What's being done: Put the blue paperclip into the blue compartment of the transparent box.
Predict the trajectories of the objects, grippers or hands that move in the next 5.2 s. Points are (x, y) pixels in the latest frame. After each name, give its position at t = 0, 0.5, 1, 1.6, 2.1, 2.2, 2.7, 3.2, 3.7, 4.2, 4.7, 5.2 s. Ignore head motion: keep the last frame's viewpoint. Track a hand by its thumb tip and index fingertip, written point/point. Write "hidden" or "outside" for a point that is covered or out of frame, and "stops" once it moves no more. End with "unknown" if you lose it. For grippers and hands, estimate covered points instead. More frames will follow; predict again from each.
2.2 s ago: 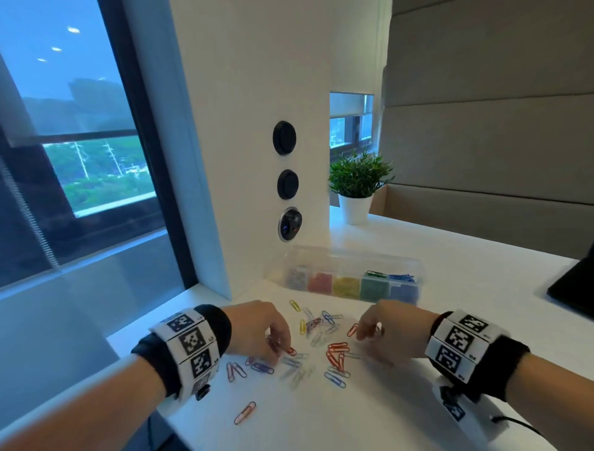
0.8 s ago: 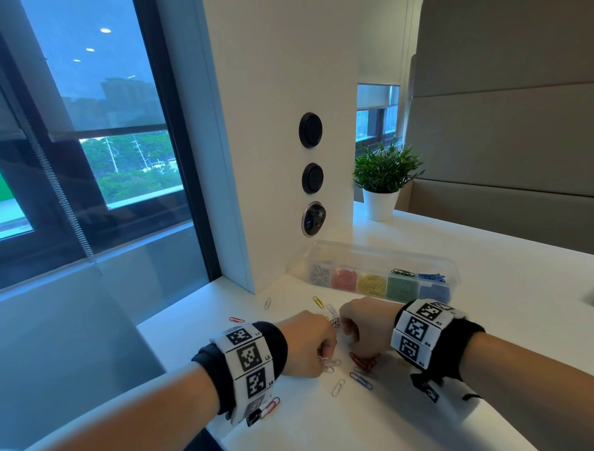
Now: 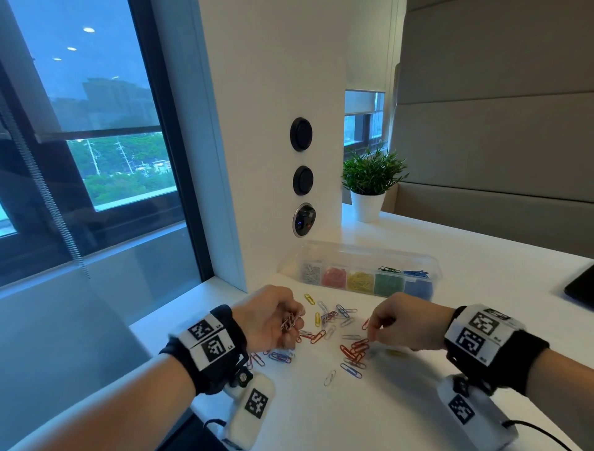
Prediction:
bunch of white paperclips: (288, 323) hidden hidden (296, 283) hidden hidden hidden hidden hidden hidden hidden hidden
left hand: (301, 312)/(302, 314) (337, 376)/(330, 368) (319, 353)/(313, 364) (304, 272)/(302, 274) (323, 320)/(323, 310) (322, 319)/(324, 308) (320, 317)/(318, 318) (331, 322)/(338, 317) (336, 326)/(342, 320) (340, 329)/(333, 328) (315, 301)/(306, 310) (322, 285)/(317, 294)
right hand: (374, 333)/(371, 342) (379, 338)/(384, 349) (360, 312)/(355, 319) (355, 335)/(354, 338) (354, 339)/(355, 339) (355, 343)/(356, 341) (368, 300)/(367, 294) (350, 322)/(349, 326) (374, 303)/(377, 295) (359, 313)/(363, 317) (335, 337)/(332, 335) (339, 334)/(338, 335)

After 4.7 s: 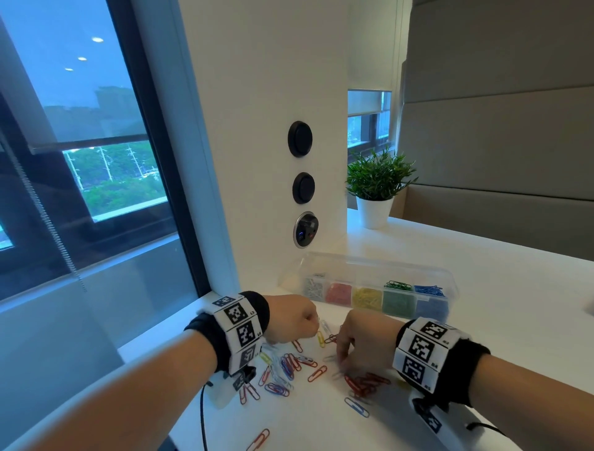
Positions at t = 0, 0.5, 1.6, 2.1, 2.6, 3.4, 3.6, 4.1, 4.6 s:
left hand: (316, 323)/(306, 333) (324, 305)/(317, 316) (308, 287)/(305, 288) (314, 283)/(305, 286) (329, 325)/(323, 327) (342, 325)/(330, 329) (336, 316)/(325, 327) (356, 330)/(353, 326) (349, 321)/(333, 333)
right hand: (337, 365)/(334, 362) (343, 362)/(342, 361) (384, 290)/(391, 292) (356, 308)/(356, 313) (358, 320)/(363, 328) (354, 334)/(358, 336) (362, 337)/(364, 342) (372, 322)/(373, 330) (370, 330)/(362, 335)

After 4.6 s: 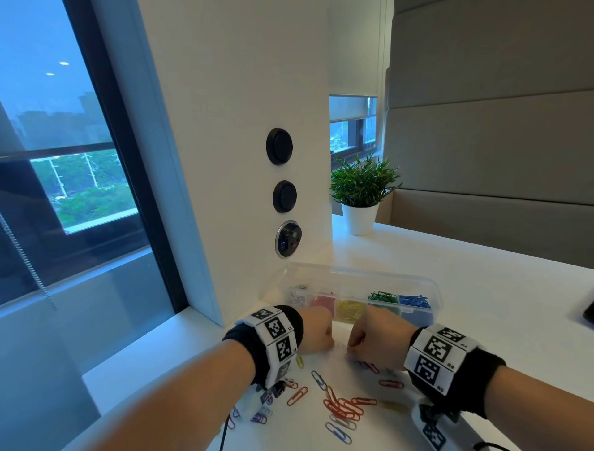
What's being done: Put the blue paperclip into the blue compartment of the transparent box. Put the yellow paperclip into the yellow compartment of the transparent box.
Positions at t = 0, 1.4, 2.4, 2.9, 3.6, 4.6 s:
left hand: (332, 336)/(316, 349) (277, 317)/(270, 328) (263, 265)/(269, 274) (270, 259)/(275, 266) (289, 251)/(295, 257) (247, 337)/(254, 334)
right hand: (354, 346)/(346, 351) (327, 362)/(327, 365) (298, 254)/(300, 267) (311, 264)/(315, 262) (314, 301)/(312, 286) (308, 361)/(297, 357)

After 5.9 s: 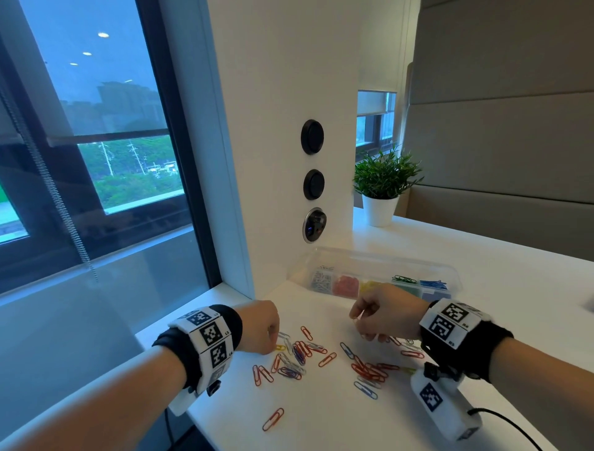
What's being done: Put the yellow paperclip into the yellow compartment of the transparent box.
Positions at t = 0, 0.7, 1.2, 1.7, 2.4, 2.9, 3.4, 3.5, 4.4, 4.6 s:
yellow paperclip: hidden (338, 338) (319, 314) (322, 306) (277, 282) (275, 304) hidden hidden hidden hidden
yellow paperclip: (280, 348) (282, 347) hidden hidden (265, 299) (268, 306) hidden hidden hidden hidden
blue paperclip: (366, 390) (366, 390) (366, 390) (366, 390) (366, 390) (366, 390) (359, 382) (358, 381) (346, 367) (345, 351)
left hand: (274, 342)/(271, 343) (276, 342)/(273, 341) (277, 311)/(271, 308) (317, 308)/(309, 320) (275, 287)/(266, 291) (284, 300)/(276, 302) (260, 344)/(279, 353) (263, 342)/(276, 353) (289, 365)/(287, 367) (285, 350)/(285, 355)
right hand: (360, 327)/(355, 324) (339, 331)/(339, 333) (323, 313)/(330, 316) (322, 300)/(331, 305) (339, 345)/(332, 348) (356, 340)/(347, 347) (361, 384)/(359, 388) (358, 388)/(359, 391) (350, 365)/(355, 375) (346, 354)/(343, 353)

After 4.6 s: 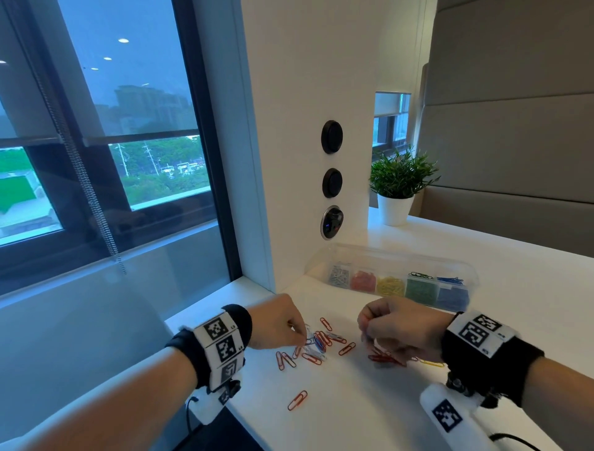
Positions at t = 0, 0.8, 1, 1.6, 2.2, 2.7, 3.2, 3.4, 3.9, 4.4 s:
blue paperclip: hidden (302, 308) (306, 318) (284, 303) (293, 301) (362, 296) (380, 300) (356, 299) (351, 304) (331, 312)
blue paperclip: (366, 338) hidden hidden hidden hidden hidden hidden hidden hidden (418, 314)
blue paperclip: (319, 343) (319, 343) (319, 343) (314, 345) hidden hidden hidden hidden hidden (415, 312)
blue paperclip: hidden hidden hidden hidden hidden (400, 326) (400, 326) (406, 321) (420, 311) (410, 308)
left hand: (307, 337)/(306, 342) (298, 306)/(297, 316) (307, 311)/(299, 320) (283, 294)/(279, 305) (292, 292)/(288, 303) (360, 287)/(351, 299) (381, 296)/(372, 301) (358, 292)/(349, 299) (355, 297)/(346, 304) (332, 306)/(324, 316)
right hand: (366, 341)/(364, 340) (343, 336)/(350, 338) (347, 331)/(342, 332) (322, 346)/(322, 347) (347, 313)/(352, 314) (439, 301)/(435, 304) (405, 319)/(405, 318) (395, 323)/(395, 323) (406, 296)/(419, 308) (403, 297)/(412, 309)

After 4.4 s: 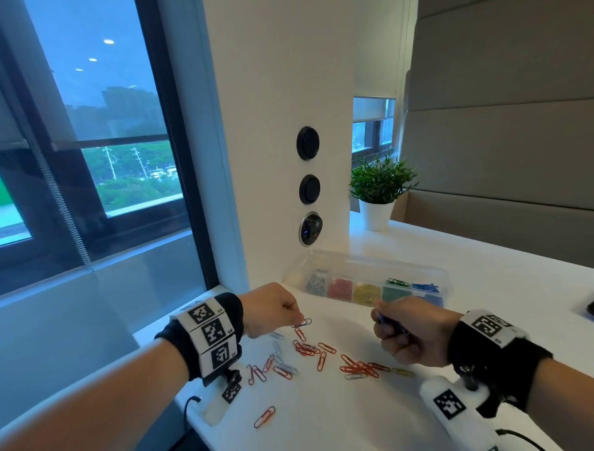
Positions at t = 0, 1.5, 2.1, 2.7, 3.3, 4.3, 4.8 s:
green paperclip: (400, 338) (400, 338) (400, 338) (400, 338) (400, 338) (412, 334) hidden
left hand: (304, 317)/(296, 327) (413, 261)/(410, 276) (371, 280)/(381, 274) (371, 277)/(376, 280) (367, 266)/(380, 259) (328, 322)/(336, 325) (314, 345)/(320, 340)
right hand: (375, 306)/(383, 319) (448, 274)/(439, 273) (401, 385)/(395, 382) (420, 304)/(417, 307) (429, 277)/(428, 280) (412, 334)/(398, 336) (430, 355)/(416, 352)

